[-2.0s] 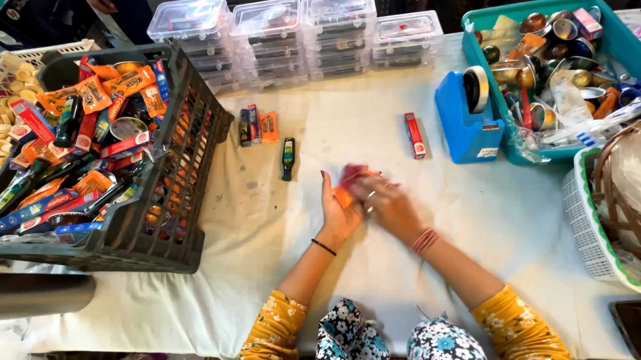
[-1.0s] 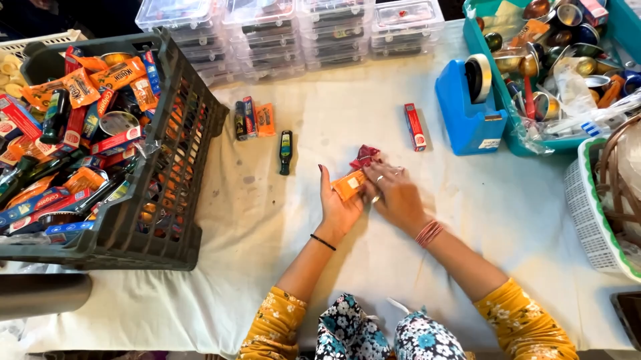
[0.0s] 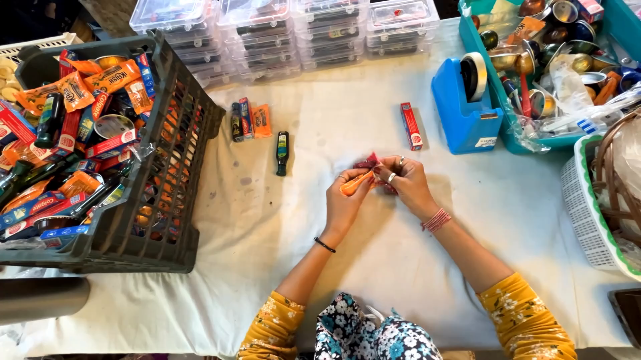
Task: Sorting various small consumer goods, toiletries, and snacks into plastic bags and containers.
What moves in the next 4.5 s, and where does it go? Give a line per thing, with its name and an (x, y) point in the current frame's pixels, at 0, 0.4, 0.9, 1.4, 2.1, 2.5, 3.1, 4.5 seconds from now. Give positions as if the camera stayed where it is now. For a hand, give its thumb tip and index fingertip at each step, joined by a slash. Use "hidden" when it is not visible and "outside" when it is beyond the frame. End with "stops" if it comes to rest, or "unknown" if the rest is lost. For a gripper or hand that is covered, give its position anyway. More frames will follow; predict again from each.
orange sachet: (357, 183) (353, 177) (348, 173) (356, 179) (359, 171) (357, 168) (367, 177) (373, 200)
red patterned cloth: (372, 167) (376, 170) (388, 166) (379, 182) (389, 165) (383, 153) (372, 163) (378, 169)
left hand: (369, 180)/(366, 172) (358, 176)/(357, 171) (348, 172)/(338, 158) (364, 180)/(353, 174) (355, 176)/(352, 162) (358, 176)/(354, 163) (360, 177)/(367, 173) (370, 183)/(371, 191)
right hand: (379, 169)/(376, 166) (377, 168)/(376, 170) (409, 156)/(395, 153) (386, 163)/(382, 163) (409, 154)/(399, 155) (383, 167)/(392, 143) (385, 166)/(376, 155) (378, 172)/(380, 158)

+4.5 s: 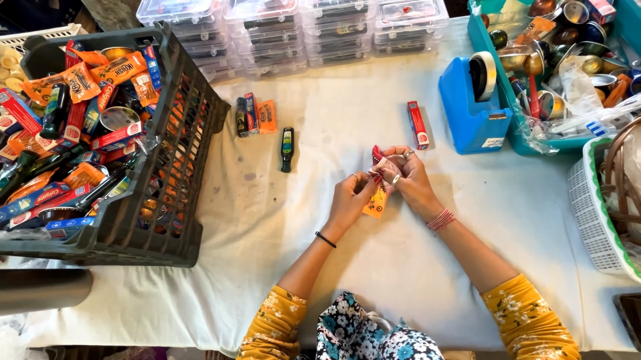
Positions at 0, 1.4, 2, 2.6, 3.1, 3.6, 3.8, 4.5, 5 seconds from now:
orange sachet: (378, 197) (359, 167) (356, 172) (360, 175) (349, 174) (355, 171) (357, 174) (371, 160) (366, 162)
red patterned cloth: (384, 166) (393, 155) (381, 164) (384, 163) (374, 164) (377, 166) (381, 165) (353, 176) (346, 181)
left hand: (375, 179)/(375, 188) (362, 171)/(353, 161) (365, 174)/(361, 170) (365, 176)/(360, 175) (351, 166)/(351, 168) (359, 169)/(354, 171) (361, 172)/(357, 173) (332, 163)/(365, 163) (318, 160)/(365, 160)
right hand: (383, 168)/(386, 155) (411, 152)/(399, 144) (379, 167)/(378, 162) (385, 159)/(383, 169) (375, 171)/(375, 172) (375, 173)/(378, 173) (379, 166)/(377, 171) (354, 199)/(352, 184) (362, 209)/(343, 183)

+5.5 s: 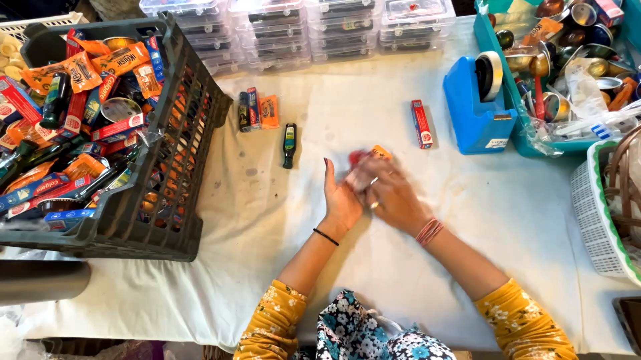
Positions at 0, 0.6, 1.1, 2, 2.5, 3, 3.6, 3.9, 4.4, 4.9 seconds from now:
orange sachet: (378, 155) (369, 172) (375, 155) (396, 190) (363, 171) (369, 179) (378, 179) stops
red patterned cloth: (359, 163) (377, 153) (362, 166) (390, 158) (385, 168) (399, 162) (382, 155) (388, 162) (382, 170) (373, 156)
small dark green bottle: (289, 145) (289, 145) (289, 145) (289, 145) (289, 145) (289, 145) (289, 145) (298, 143) (347, 151) (377, 150)
left hand: (324, 159)/(368, 155) (323, 160)/(367, 153) (322, 160)/(365, 157) (383, 184)/(382, 176) (359, 173)/(352, 164) (378, 182)/(364, 173) (331, 164)/(329, 150) (313, 166)/(304, 154) (335, 167)/(340, 163) (352, 174)/(355, 163)
right hand: (372, 193)/(368, 187) (380, 187)/(379, 159) (367, 195)/(357, 182) (395, 156)/(393, 152) (395, 160)/(386, 159) (400, 152)/(399, 154) (371, 182)/(365, 168) (370, 180)/(372, 169) (377, 175)/(375, 170) (367, 189)/(352, 172)

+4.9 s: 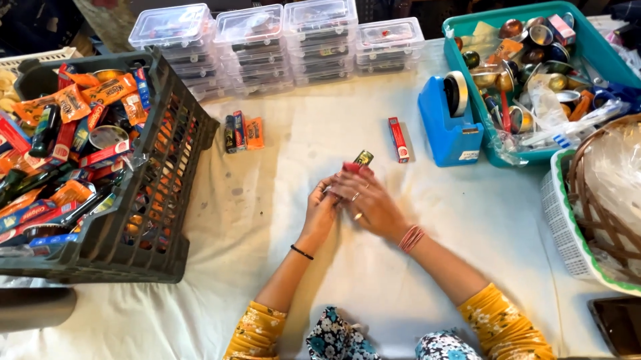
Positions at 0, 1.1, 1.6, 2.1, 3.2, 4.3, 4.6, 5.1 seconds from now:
red patterned cloth: (353, 170) (393, 166) (358, 190) (379, 189) (401, 156) (397, 166) (371, 162) (368, 169)
small dark green bottle: (359, 164) (374, 196) (347, 166) (354, 188) (339, 183) (329, 183) stops
red and blue toothpaste box: (399, 139) (399, 139) (399, 139) (399, 139) (399, 138) (383, 181) (357, 191) (357, 196)
left hand: (336, 188)/(339, 177) (373, 211)/(368, 199) (355, 198)/(350, 210) (350, 195)/(344, 169) (341, 190)/(334, 178) (346, 191)/(351, 180) stops
right hand: (349, 202)/(333, 187) (406, 155)/(398, 152) (356, 184)/(347, 171) (378, 174)/(369, 181) (395, 169)/(401, 144) (412, 160)/(404, 165) (369, 193)/(361, 164) (378, 181)/(367, 165)

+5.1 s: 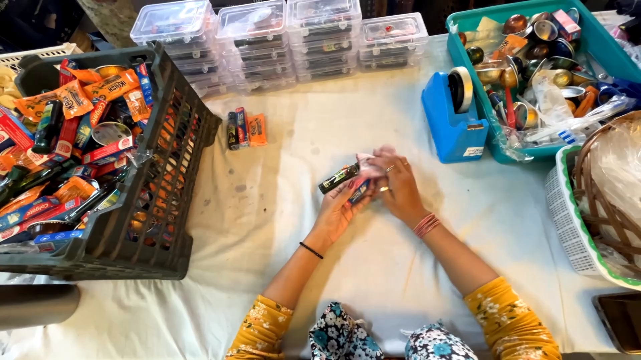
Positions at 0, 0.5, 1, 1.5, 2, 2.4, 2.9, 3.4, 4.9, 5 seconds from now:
red patterned cloth: (372, 163) (357, 169) (345, 187) (353, 203) (383, 176) (362, 176) (396, 177) stops
red and blue toothpaste box: (361, 190) (352, 204) (344, 185) (336, 181) (353, 181) (353, 182) (365, 188) (356, 207) (350, 207) (350, 207)
clear plastic bag: hidden hidden hidden hidden hidden hidden hidden hidden (396, 242) (392, 225)
left hand: (350, 185)/(358, 176) (344, 179)/(356, 179) (322, 173)/(339, 163) (318, 168)/(337, 155) (338, 177)/(346, 168) (357, 186)/(352, 168) (357, 188)/(347, 173) (353, 187)/(345, 172) (379, 211)/(387, 199) (371, 212)/(382, 198)
right hand: (382, 175)/(371, 159) (361, 191)/(350, 175) (349, 199)/(353, 186) (355, 192)/(353, 190) (379, 172)/(385, 170) (369, 177)/(365, 167) (479, 129)/(494, 126) (633, 201)/outside (400, 215)/(415, 209) (409, 202)/(428, 198)

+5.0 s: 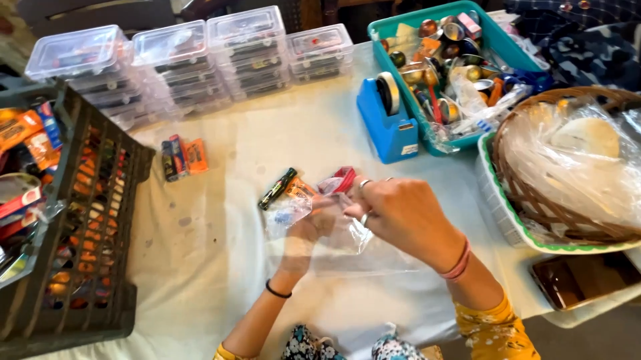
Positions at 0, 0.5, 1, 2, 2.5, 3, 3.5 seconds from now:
clear plastic bag: (339, 238) (348, 236) (322, 246) (343, 236) (462, 205) (471, 234) (324, 284)
round white pad: (587, 139) (587, 139) (587, 139) (587, 139) (593, 138) (601, 148) hidden
left hand: (318, 227)/(329, 210) (294, 216)/(308, 204) (247, 201)/(248, 198) (350, 248)/(343, 242) (448, 196)/(439, 187) (509, 201)/(515, 183) (348, 244)/(337, 229)
right hand: (348, 213)/(364, 207) (353, 208)/(378, 201) (355, 206)/(374, 194) (450, 162)/(467, 138) (587, 160)/(617, 141) (625, 144)/outside (345, 237)/(333, 214)

